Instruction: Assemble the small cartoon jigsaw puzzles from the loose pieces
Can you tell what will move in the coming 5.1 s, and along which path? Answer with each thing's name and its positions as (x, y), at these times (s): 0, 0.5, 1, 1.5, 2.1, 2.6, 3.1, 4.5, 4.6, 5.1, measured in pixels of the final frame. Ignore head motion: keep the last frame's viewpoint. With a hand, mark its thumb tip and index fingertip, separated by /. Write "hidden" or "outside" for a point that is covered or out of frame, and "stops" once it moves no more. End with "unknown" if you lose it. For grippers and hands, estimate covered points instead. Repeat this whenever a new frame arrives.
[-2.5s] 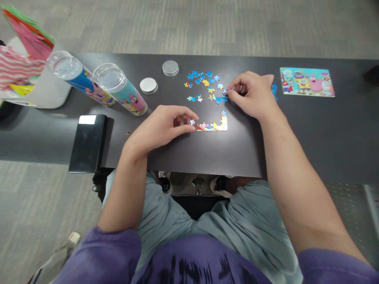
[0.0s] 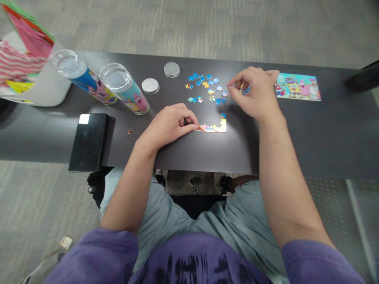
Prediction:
left hand: (195, 127)/(197, 128) (199, 128)/(197, 129) (199, 130)/(199, 130) (199, 133)/(200, 130) (194, 122)/(194, 123) stops
right hand: (226, 88)/(228, 91) (234, 77)/(239, 81) (218, 90)/(218, 90) (212, 86)/(204, 81) (218, 105)/(220, 100) (214, 89)/(209, 84) (204, 92)/(197, 83) (215, 93)/(212, 94) (213, 95)/(213, 94) (213, 96)/(211, 96)

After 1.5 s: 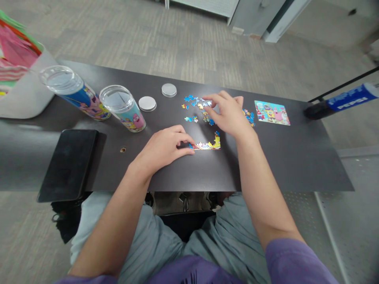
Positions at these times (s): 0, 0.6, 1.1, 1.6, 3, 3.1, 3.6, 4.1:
left hand: (195, 151)/(195, 148) (191, 141)/(190, 141) stops
right hand: (206, 108)/(198, 102) (211, 123)/(213, 119) (208, 110)/(203, 105) (198, 112)/(192, 102) (208, 113)/(205, 113) (206, 115)/(206, 114) (206, 115)/(204, 116) (205, 115)/(211, 116)

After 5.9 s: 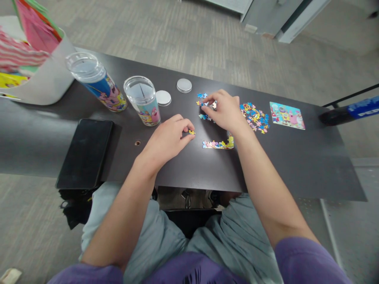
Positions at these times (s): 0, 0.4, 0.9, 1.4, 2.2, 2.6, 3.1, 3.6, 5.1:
yellow corner puzzle piece: (192, 133) (191, 135) (190, 137) (189, 137) (190, 137) (191, 142) stops
orange and blue puzzle piece: (200, 103) (198, 108) (198, 114) (196, 138) (194, 138) (195, 142) stops
yellow edge puzzle piece: hidden hidden hidden hidden (215, 106) (215, 106) (215, 106) (215, 106) (211, 113)
right hand: (205, 108)/(202, 106) (201, 109)/(199, 110) (199, 119)/(196, 115) (189, 142)/(197, 134) (208, 103)/(220, 105) (220, 105)/(224, 105) (213, 125)/(217, 122) (212, 123)/(218, 119) (211, 115)/(215, 112)

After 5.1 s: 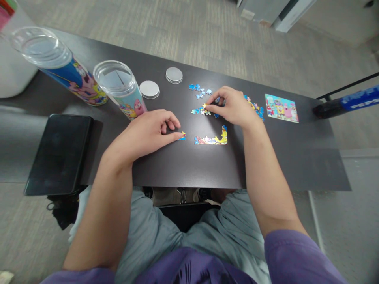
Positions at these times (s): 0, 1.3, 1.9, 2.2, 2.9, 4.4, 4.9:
yellow edge puzzle piece: (204, 106) (181, 134) stops
mostly blue puzzle piece: hidden hidden hidden (221, 100) (221, 100) (218, 103) (198, 109)
left hand: (182, 135)/(177, 131) (178, 140)/(176, 130) (178, 140)/(176, 128) (180, 134)/(178, 129) (184, 134)/(179, 136) (184, 134)/(177, 135) (187, 129)/(183, 122)
right hand: (204, 108)/(209, 106) (176, 134)/(182, 131) (178, 127)/(184, 125) (206, 85)/(218, 90) (224, 88)/(227, 89) (217, 108)/(219, 103) (193, 114)/(195, 105)

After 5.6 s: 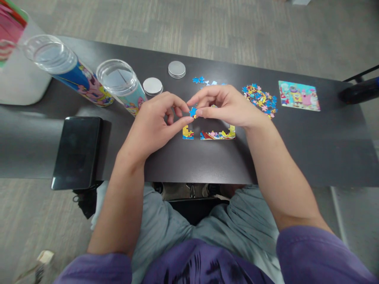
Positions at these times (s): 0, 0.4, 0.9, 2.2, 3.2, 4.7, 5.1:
mostly blue puzzle piece: (194, 112) (194, 112) (193, 116) (196, 137) stops
left hand: (193, 119)/(186, 115) (192, 117)/(186, 116) (189, 114)/(186, 117) (187, 138)/(189, 132) (192, 138)/(191, 133) (187, 123)/(182, 126) (184, 127)/(181, 126)
right hand: (189, 121)/(190, 109) (190, 125)/(192, 109) (185, 135)/(198, 112) (195, 140)/(194, 131) (193, 136)/(199, 128) (233, 102)/(238, 99) (233, 104)/(235, 101)

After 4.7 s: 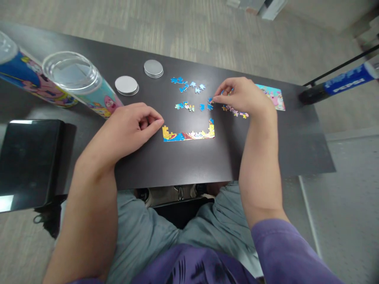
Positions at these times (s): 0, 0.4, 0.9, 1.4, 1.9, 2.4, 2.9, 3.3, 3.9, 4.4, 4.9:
green and yellow puzzle piece: hidden (191, 108) (191, 108) (195, 106) (195, 107) (192, 110) (192, 110) (188, 114) (181, 122) (175, 120) (176, 120)
right hand: (211, 103)/(216, 100) (212, 104)/(214, 101) (199, 104)/(202, 100) (196, 109)/(197, 106) (197, 109)/(198, 106) (192, 110)/(196, 108) (199, 105)/(202, 102) (191, 115)/(185, 116) (186, 125)/(185, 122) (178, 125)/(182, 121) (178, 123)/(178, 120)

